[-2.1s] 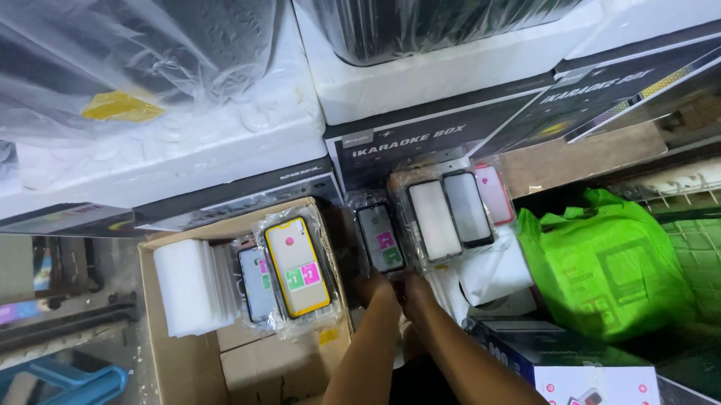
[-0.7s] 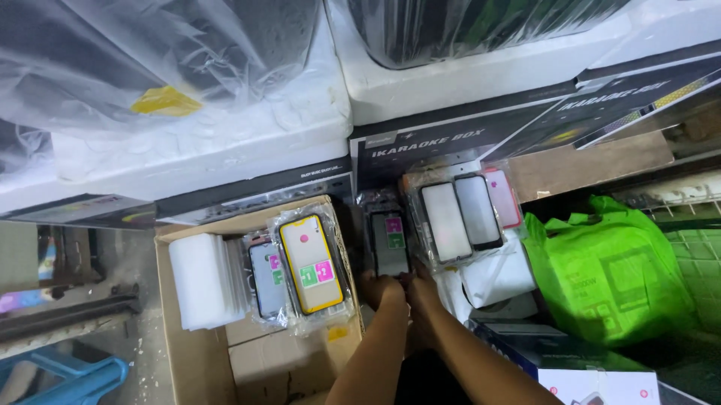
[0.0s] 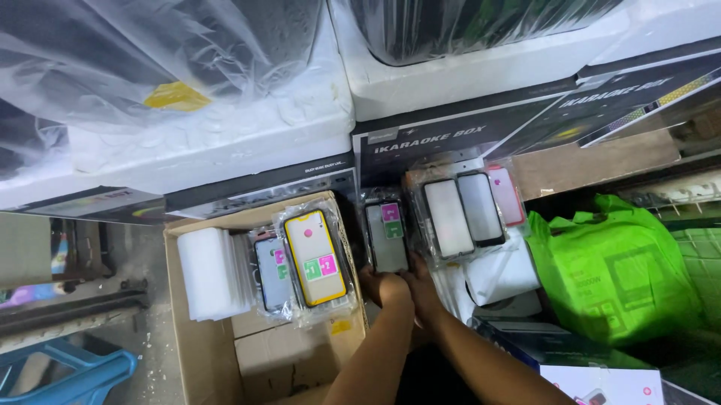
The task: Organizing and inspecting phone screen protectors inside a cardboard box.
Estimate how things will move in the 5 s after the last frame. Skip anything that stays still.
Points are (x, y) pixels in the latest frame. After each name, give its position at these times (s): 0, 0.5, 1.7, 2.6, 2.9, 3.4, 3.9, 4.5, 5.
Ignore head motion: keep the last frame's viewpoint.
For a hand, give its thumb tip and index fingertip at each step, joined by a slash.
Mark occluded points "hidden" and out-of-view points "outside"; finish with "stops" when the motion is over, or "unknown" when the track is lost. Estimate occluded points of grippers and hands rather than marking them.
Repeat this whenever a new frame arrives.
black-framed screen protector pack with pink and green stickers: (386, 236) (390, 239) (413, 226) (396, 219) (394, 221) (404, 226) (415, 234) (309, 279) (255, 303)
left hand: (381, 276)/(372, 267) (385, 278)/(373, 268) (406, 264)/(394, 252) (387, 246)/(378, 238) (387, 253)/(375, 244) (397, 265)/(384, 251) (400, 281)/(389, 262) (298, 337)/(288, 314) (255, 344)/(249, 328)
right hand: (401, 270)/(403, 247) (406, 271)/(407, 249) (424, 259)/(425, 238) (421, 243)/(397, 241) (432, 234)/(401, 231) (439, 246)/(408, 244) (437, 259)/(427, 248) (346, 307)/(345, 285) (287, 360)/(288, 311)

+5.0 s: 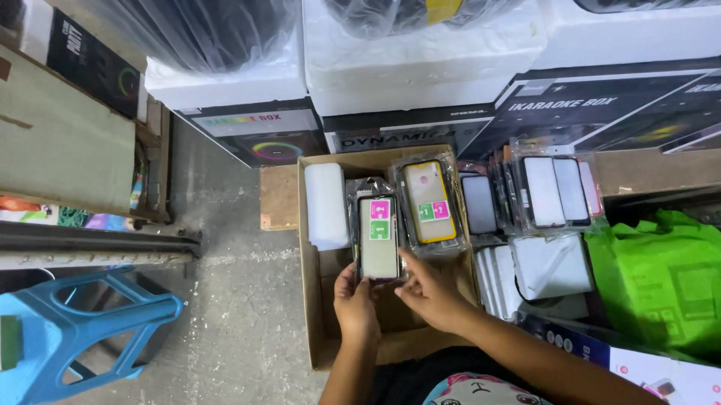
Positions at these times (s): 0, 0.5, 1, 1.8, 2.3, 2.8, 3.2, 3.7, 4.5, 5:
black-framed screen protector pack with pink and green stickers: (377, 236) (371, 241) (368, 222) (375, 228) stops
pink-and-black screen protector pack: (479, 204) (479, 204) (479, 204) (479, 204) (479, 204) (479, 204) (488, 212) (491, 219) (495, 231) (523, 225)
white foam sheet: (479, 204) (479, 204) (479, 204) (479, 204) (479, 204) (479, 204) (486, 213) (489, 220) (493, 231) (521, 224)
left hand: (365, 277)/(359, 263) (360, 278)/(357, 264) (358, 255)/(348, 249) (375, 270)/(375, 270) (509, 229)/(501, 221) (475, 248)/(467, 236) (468, 236)/(463, 240) (470, 241)/(469, 244) (481, 260)/(493, 260) (520, 248)/(516, 250)
right hand: (400, 293)/(404, 250) (385, 298)/(386, 269) (390, 298)/(388, 259) (488, 257)/(472, 260) (525, 258)/(519, 253) (500, 246)/(495, 250) (502, 240)/(498, 234) (509, 244)/(500, 240) (516, 256)/(508, 244) (548, 252)/(534, 234)

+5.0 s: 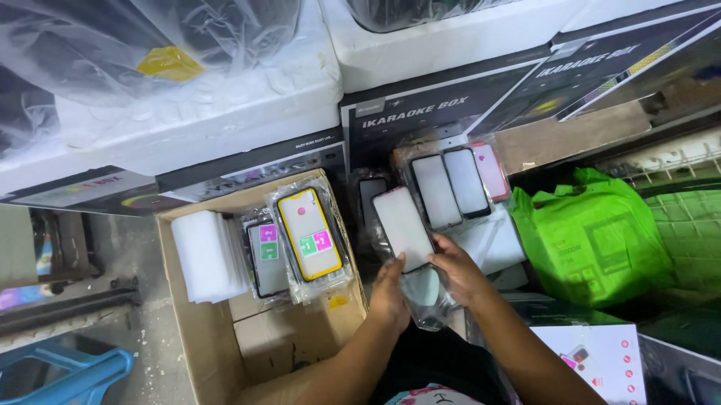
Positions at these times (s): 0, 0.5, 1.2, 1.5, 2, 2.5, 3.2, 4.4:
pink-and-black screen protector pack: (402, 231) (408, 230) (332, 290) (342, 292) (307, 293) (241, 319) (276, 300) (283, 253)
white foam sheet: (402, 230) (408, 229) (334, 288) (344, 290) (310, 288) (247, 312) (278, 296) (286, 248)
left hand: (401, 257)/(402, 257) (400, 255)/(398, 242) (321, 286)/(328, 272) (322, 297)/(330, 280) (304, 330)/(291, 295) (240, 353)/(226, 321) (276, 316)/(267, 296) (281, 283)/(292, 284)
right hand: (429, 255)/(419, 236) (436, 263)/(430, 223) (364, 325)/(353, 297) (367, 303)/(374, 267) (327, 316)/(325, 269) (289, 357)/(278, 317) (297, 352)/(292, 316) (283, 290)/(280, 272)

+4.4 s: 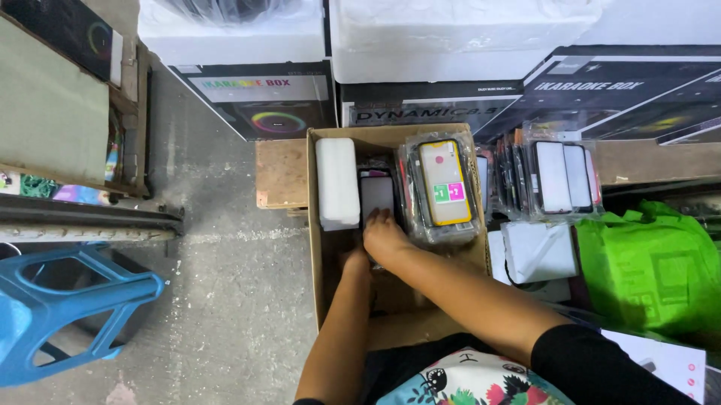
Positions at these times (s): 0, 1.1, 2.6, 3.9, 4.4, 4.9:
white foam sheet: (377, 199) (377, 196) (342, 193) (341, 179) stops
left hand: (362, 231)/(365, 238) (366, 231)/(362, 232) (340, 232)/(331, 220) (341, 243)/(340, 235) (363, 242)/(364, 233) (368, 244)/(358, 236)
right hand: (376, 235)/(376, 218) (381, 219)/(383, 216) (366, 213)/(368, 199) (378, 185)/(374, 181) (383, 221)/(380, 221) (373, 223)/(369, 225)

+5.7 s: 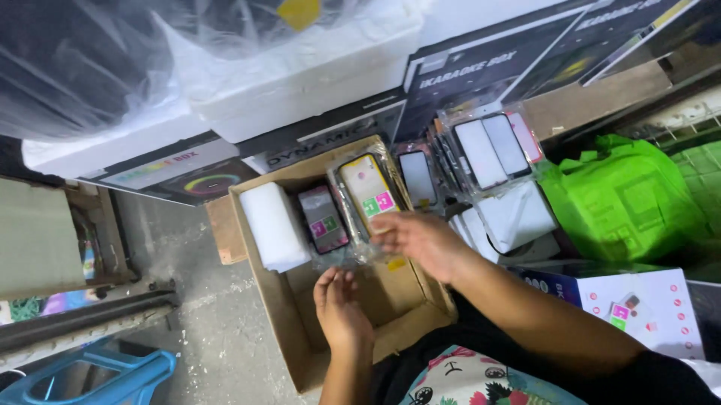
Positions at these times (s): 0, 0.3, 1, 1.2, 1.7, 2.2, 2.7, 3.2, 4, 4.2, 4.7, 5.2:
black-framed screen protector pack: (417, 178) (417, 178) (431, 177) (431, 177) (429, 174) (425, 178) (439, 174) (477, 184) (401, 231) (397, 231) (386, 214) (385, 208)
white foam sheet: (417, 178) (417, 178) (431, 177) (431, 177) (428, 174) (424, 179) (438, 175) (477, 184) (401, 231) (397, 231) (386, 213) (385, 208)
left hand: (335, 277)/(334, 272) (450, 234)/(460, 229) (431, 194)/(414, 201) (424, 197)/(405, 202) (422, 199)/(415, 202) (423, 200)/(414, 205) (444, 196)/(436, 199) (479, 224)/(470, 222) (399, 259)/(396, 249) (390, 259)/(394, 250) (376, 241)/(380, 231) (372, 234)/(362, 225)
right hand: (396, 222)/(374, 226) (469, 209)/(461, 211) (446, 203)/(441, 214) (445, 203)/(442, 205) (449, 191)/(449, 185) (452, 193)/(449, 189) (461, 205)/(450, 203) (497, 221)/(501, 206) (435, 270)/(423, 240) (429, 271)/(418, 241) (419, 251)/(408, 223) (413, 247)/(391, 218)

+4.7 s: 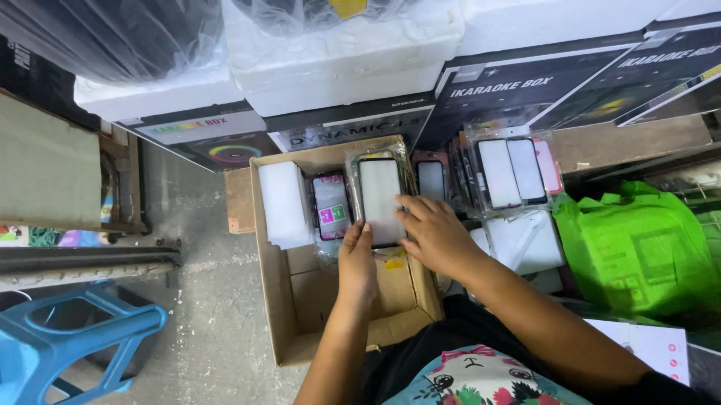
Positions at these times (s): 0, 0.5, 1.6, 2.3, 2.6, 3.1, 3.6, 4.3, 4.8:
black-framed screen protector pack: (381, 201) (382, 197) (377, 180) (381, 180) (381, 178) (379, 185) stops
white foam sheet: (381, 201) (382, 197) (377, 179) (382, 179) (382, 176) (378, 180) (288, 206) (279, 209) (276, 205)
left hand: (366, 226)/(373, 219) (365, 220)/(358, 210) (378, 215)/(367, 205) (378, 210)/(367, 192) (379, 207)/(367, 186) (373, 214)/(355, 192) (314, 245)/(276, 224) (296, 248)/(258, 223) (294, 245)/(255, 222)
right hand: (404, 243)/(400, 214) (401, 239)/(386, 207) (403, 218)/(397, 200) (406, 190)/(409, 179) (403, 190)/(402, 175) (399, 200)/(400, 175) (318, 225)/(319, 201) (299, 227)/(302, 206) (305, 207)/(315, 194)

